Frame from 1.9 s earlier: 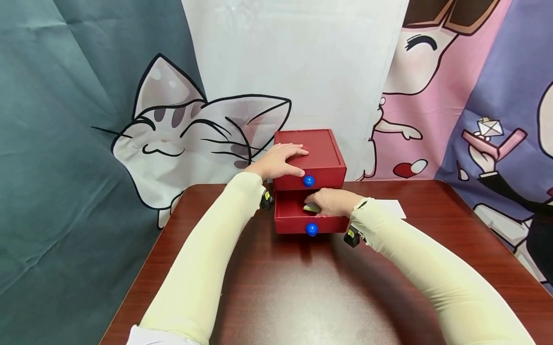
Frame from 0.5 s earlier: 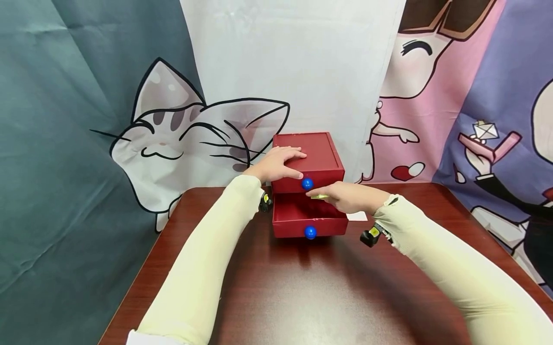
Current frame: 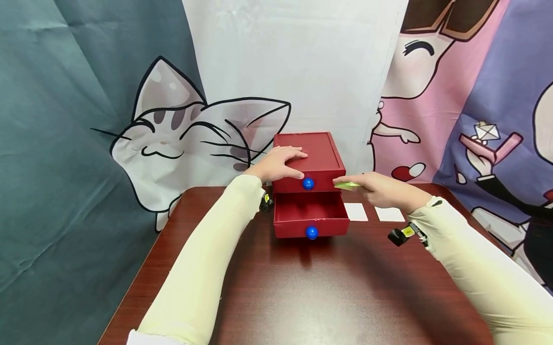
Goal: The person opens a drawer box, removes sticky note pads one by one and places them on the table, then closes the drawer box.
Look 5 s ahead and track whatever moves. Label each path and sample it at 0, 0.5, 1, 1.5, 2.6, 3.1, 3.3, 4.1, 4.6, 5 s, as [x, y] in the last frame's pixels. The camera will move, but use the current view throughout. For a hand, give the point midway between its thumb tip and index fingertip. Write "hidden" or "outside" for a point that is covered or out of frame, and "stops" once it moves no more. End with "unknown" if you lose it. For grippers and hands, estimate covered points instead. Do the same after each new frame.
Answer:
yellow-edged sticky note pad: [348, 186] [368, 201] [365, 225] [362, 241] [363, 245] [363, 245] [364, 245] [364, 246] [373, 241] [373, 241]
right hand: [346, 188] [365, 203] [360, 226] [354, 240] [351, 244] [351, 244] [351, 244] [352, 245] [347, 231] [339, 214]

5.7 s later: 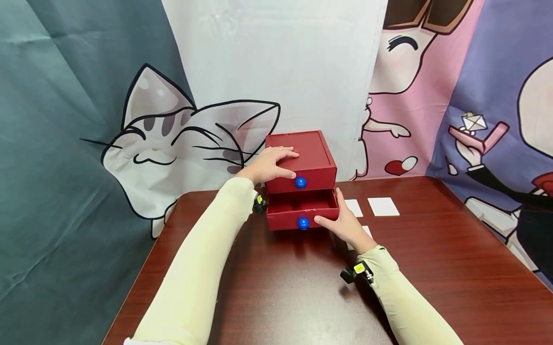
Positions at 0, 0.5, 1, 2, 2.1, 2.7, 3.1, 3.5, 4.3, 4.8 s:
red drawer with blue knob: [302, 216] [302, 210] [301, 205] stops
right hand: [325, 201] [321, 196] [320, 194] [320, 192] [320, 191] [319, 190] [328, 196] [306, 215] [300, 222] [301, 233]

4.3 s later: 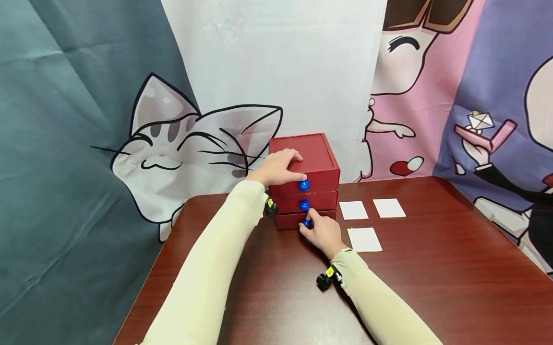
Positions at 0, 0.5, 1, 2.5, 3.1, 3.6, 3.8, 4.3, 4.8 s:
red drawer with blue knob: [305, 220] [306, 225] [307, 229] [306, 236] stops
white sticky note pad: hidden hidden [298, 216] [298, 216] [295, 220] [294, 219] [295, 223] stops
right hand: [304, 224] [305, 235] [306, 242] [309, 254] [293, 227] [292, 222] [291, 224] [298, 225] [304, 226]

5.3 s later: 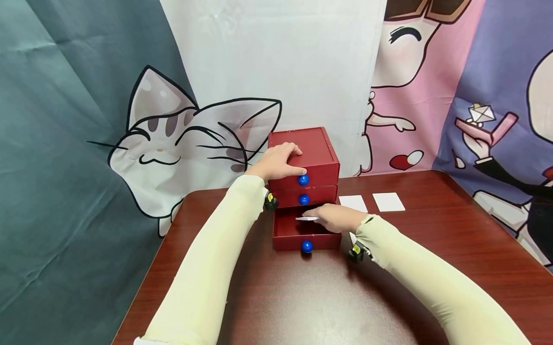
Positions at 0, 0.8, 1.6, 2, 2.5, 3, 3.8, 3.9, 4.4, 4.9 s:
white sticky note pad: [308, 218] [374, 208] [398, 225] [400, 231] stops
right hand: [309, 222] [378, 211] [400, 224] [397, 233] [394, 235] [394, 234] [394, 234] [394, 234] [391, 225] [347, 215]

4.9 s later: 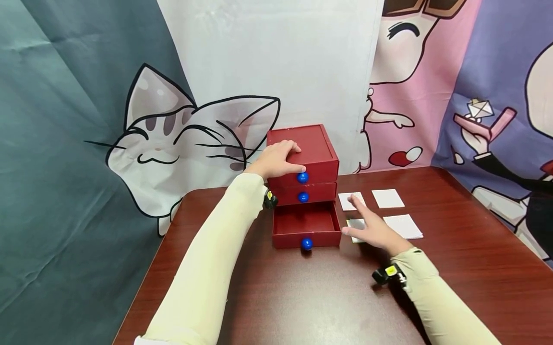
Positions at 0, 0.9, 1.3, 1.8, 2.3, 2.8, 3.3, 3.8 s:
red drawer with blue knob: [306, 230] [306, 228] [305, 223] [304, 217] [304, 214] stops
right hand: [347, 212] [324, 210] [321, 207] [323, 203] [322, 200] [322, 199] [319, 199] [317, 197]

